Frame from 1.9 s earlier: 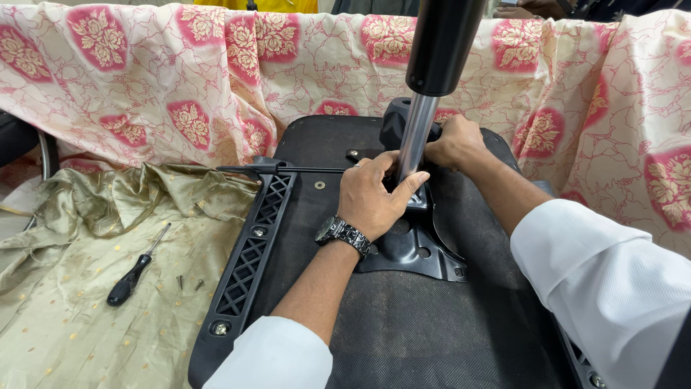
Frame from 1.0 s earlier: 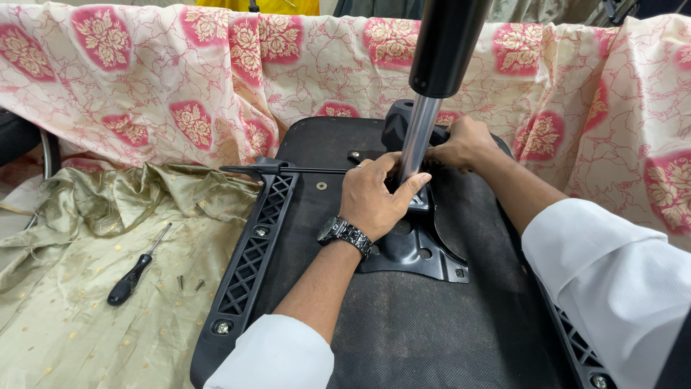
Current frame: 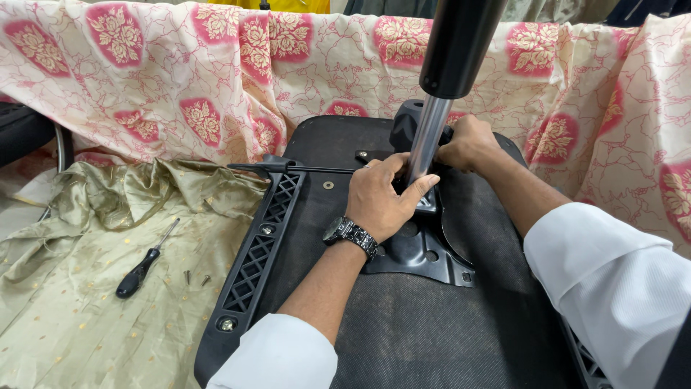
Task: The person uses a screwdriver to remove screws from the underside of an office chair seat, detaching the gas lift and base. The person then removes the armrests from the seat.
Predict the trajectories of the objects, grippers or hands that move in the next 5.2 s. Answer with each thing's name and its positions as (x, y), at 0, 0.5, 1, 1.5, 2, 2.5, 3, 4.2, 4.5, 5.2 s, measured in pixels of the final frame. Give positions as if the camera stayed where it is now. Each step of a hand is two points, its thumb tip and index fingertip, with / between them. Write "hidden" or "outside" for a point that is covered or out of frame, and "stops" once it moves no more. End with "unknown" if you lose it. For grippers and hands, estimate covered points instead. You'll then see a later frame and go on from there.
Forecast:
right hand: (432, 156)/(457, 159) (429, 154)/(452, 152) (432, 156)/(457, 161) (432, 161)/(448, 153) (436, 163)/(442, 152) (426, 156)/(464, 164) (432, 159)/(455, 158) (429, 159)/(461, 163) (433, 158)/(461, 161) (442, 161)/(453, 155)

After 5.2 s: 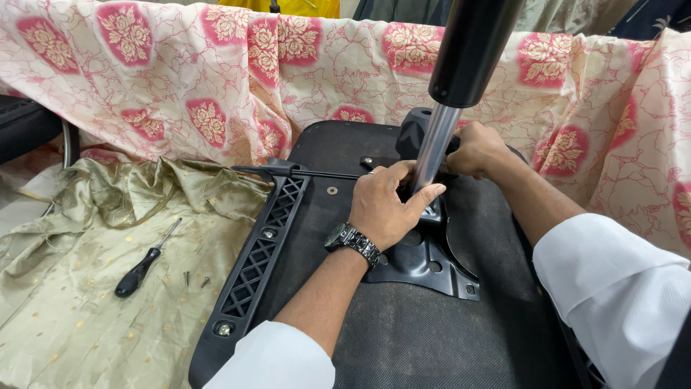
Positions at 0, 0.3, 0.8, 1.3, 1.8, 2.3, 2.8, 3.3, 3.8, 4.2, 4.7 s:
black-handled screwdriver: (453, 144) (453, 145) (456, 142) (457, 140) hidden hidden hidden hidden hidden (473, 118) (496, 220)
left hand: (443, 188)/(423, 172) (445, 189)/(424, 172) (444, 190)/(422, 172) (444, 189)/(422, 172) (444, 191)/(422, 172) (445, 189)/(422, 171) (445, 190)/(425, 172) (446, 190)/(424, 172) (445, 191)/(422, 171) (445, 190)/(423, 171) (448, 188)/(412, 181)
right hand: (447, 167)/(458, 162) (441, 169)/(455, 159) (444, 167)/(471, 168) (439, 161)/(469, 166) (436, 161)/(463, 157) (438, 160)/(458, 142) (437, 162)/(452, 145) (440, 163)/(454, 152) (440, 163)/(459, 143) (448, 145)/(462, 138) (444, 179)/(455, 187)

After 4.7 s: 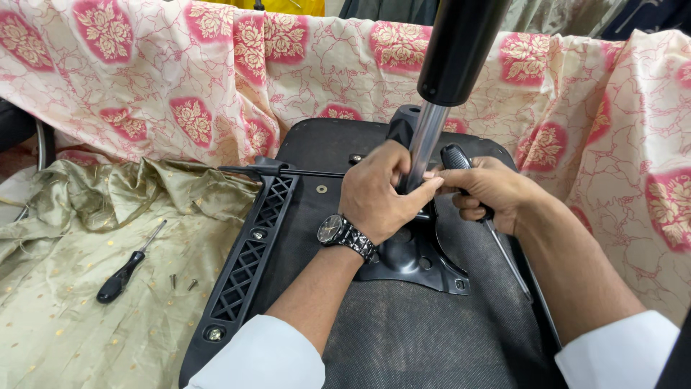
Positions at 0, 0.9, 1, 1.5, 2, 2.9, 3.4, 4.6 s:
black-handled screwdriver: (483, 214) (449, 222) (447, 220) (445, 221) (450, 226) (448, 220) (454, 216) (382, 80)
small metal screw: (435, 173) hidden hidden hidden hidden (176, 286) stops
left hand: (436, 183)/(401, 177) (392, 199)/(388, 193) (384, 201)/(378, 193) (198, 211)/(193, 208) (180, 296)/(179, 297) (161, 181)/(161, 176) (410, 203)/(383, 169) (416, 200)/(393, 180)
right hand: (432, 174)/(443, 182) (394, 175)/(415, 176) (392, 176)/(414, 175) (395, 184)/(415, 173) (397, 186)/(412, 173) (393, 182)/(411, 173) (404, 189)/(418, 177) (363, 55)/(382, 57)

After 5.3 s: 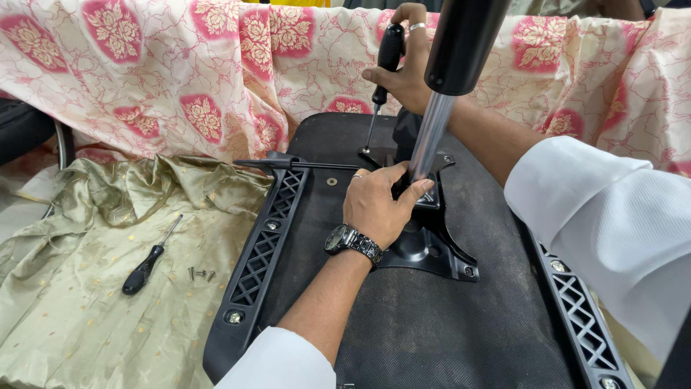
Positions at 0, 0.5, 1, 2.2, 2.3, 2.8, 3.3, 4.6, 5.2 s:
left hand: (433, 184)/(409, 168) (439, 182)/(415, 165) (436, 181)/(410, 164) (376, 135)/(364, 115) (373, 129)/(365, 114) (369, 129)/(372, 135) (371, 128)/(371, 134) (368, 141)/(368, 136) (361, 150)/(355, 139)
right hand: (364, 69)/(393, 21) (374, 50)/(391, 22) (369, 53)/(392, 25) (364, 52)/(374, 20) (365, 55)/(370, 25) (357, 60)/(370, 32) (363, 50)/(378, 27) (367, 54)/(374, 30) (372, 49)/(372, 22)

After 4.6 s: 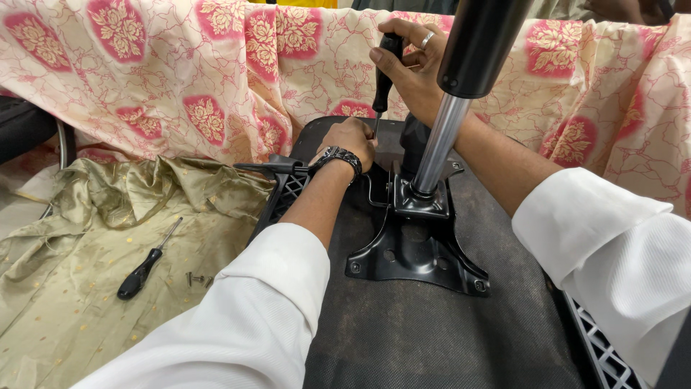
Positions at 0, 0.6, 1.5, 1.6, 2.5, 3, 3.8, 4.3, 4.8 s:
left hand: (375, 143)/(375, 138) (367, 153)/(361, 142) (387, 161)/(375, 153) (387, 161)/(374, 151) (377, 159)/(363, 148) (374, 156)/(365, 152) stops
right hand: (376, 53)/(383, 28) (381, 48)/(381, 19) (389, 42)/(387, 21) (377, 48)/(386, 24) (375, 48)/(388, 22) (375, 47)/(383, 19) (386, 42)/(387, 14) (380, 55)/(389, 26) (374, 47)/(383, 26)

